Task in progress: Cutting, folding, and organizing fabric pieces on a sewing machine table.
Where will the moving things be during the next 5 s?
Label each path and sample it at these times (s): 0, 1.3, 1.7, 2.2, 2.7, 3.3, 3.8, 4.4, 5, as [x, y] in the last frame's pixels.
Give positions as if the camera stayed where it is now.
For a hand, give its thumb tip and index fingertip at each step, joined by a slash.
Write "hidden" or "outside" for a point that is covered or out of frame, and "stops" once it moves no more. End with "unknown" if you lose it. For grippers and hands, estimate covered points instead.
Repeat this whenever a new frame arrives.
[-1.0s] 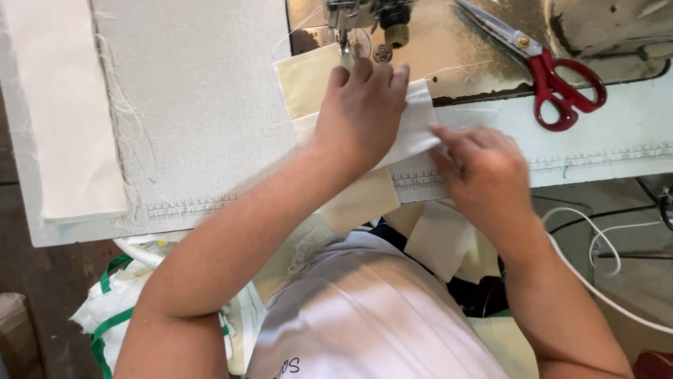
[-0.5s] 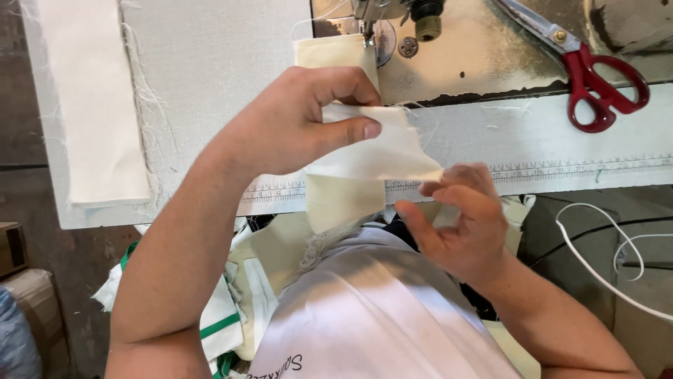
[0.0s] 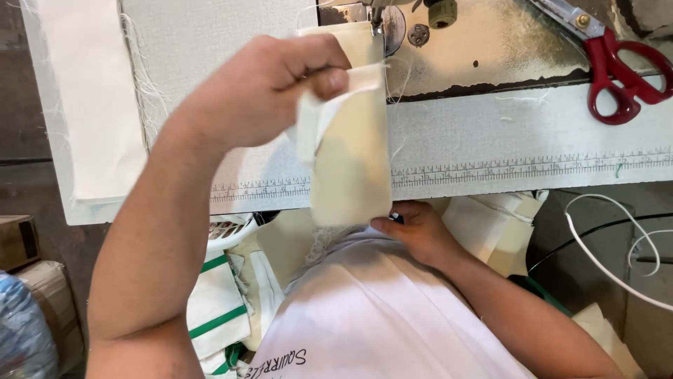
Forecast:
long cream fabric strip: [348, 126] [346, 132] [346, 133] [346, 133] [345, 128] [340, 110] [343, 99] [343, 103] [344, 111]
small white hemmed fabric piece: [328, 103] [336, 134] [336, 132] [335, 129] [337, 130] [331, 109] [332, 80] [330, 71] [329, 67]
left hand: [315, 80]/[344, 94] [377, 154]/[358, 111] [377, 153]/[359, 105] [377, 152]/[369, 103] [383, 149]/[371, 104] [375, 134]/[368, 82] [377, 107]/[367, 54] [374, 119]/[364, 100] [353, 98]/[357, 105]
right hand: [373, 227]/[371, 216] [375, 232]/[373, 224] [375, 232]/[372, 224] [374, 233]/[374, 226] [379, 150]/[380, 122] [371, 132]/[377, 91] [374, 104]/[381, 65] [397, 193]/[415, 197] [377, 227]/[369, 231]

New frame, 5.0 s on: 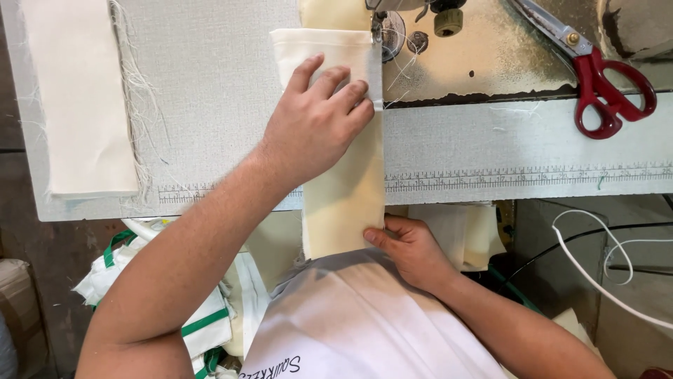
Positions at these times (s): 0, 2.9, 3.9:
long cream fabric strip: [342, 114] [276, 77] [262, 142]
small white hemmed fabric piece: [328, 69] [246, 29] [250, 142]
red-handled scissors: [585, 57] [585, 57] [335, 217]
left hand: [351, 102]/[355, 108] [322, 87]/[286, 19] [298, 142]/[246, 92]
right hand: [368, 232]/[360, 235] [632, 98]/[618, 152] [384, 248]/[396, 268]

